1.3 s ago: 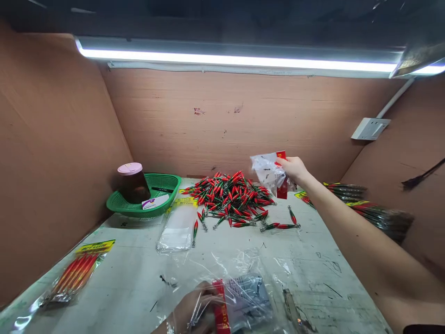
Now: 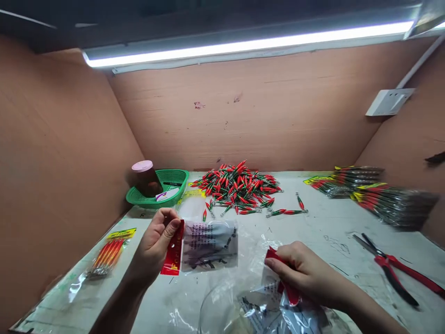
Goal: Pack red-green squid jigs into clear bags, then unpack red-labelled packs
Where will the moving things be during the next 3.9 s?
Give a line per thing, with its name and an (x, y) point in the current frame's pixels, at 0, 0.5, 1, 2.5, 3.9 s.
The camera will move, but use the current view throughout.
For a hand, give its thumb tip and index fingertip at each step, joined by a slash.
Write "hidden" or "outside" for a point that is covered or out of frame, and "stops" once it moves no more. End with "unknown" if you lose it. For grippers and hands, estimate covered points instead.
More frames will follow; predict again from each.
single red-labelled clear pack: (200, 246) (241, 265) (244, 259) (247, 270) (255, 269)
bunch of red-labelled packs: (278, 302) (307, 320) (294, 310) (287, 308) (319, 320)
left hand: (182, 220)/(176, 222) (233, 236)/(225, 240) (227, 232)/(223, 238) (238, 264)/(232, 261) (238, 253)/(248, 247)
right hand: (266, 261)/(286, 283) (279, 270)/(274, 274) (277, 255)/(280, 267) (275, 257)/(265, 247) (284, 276)/(272, 271)

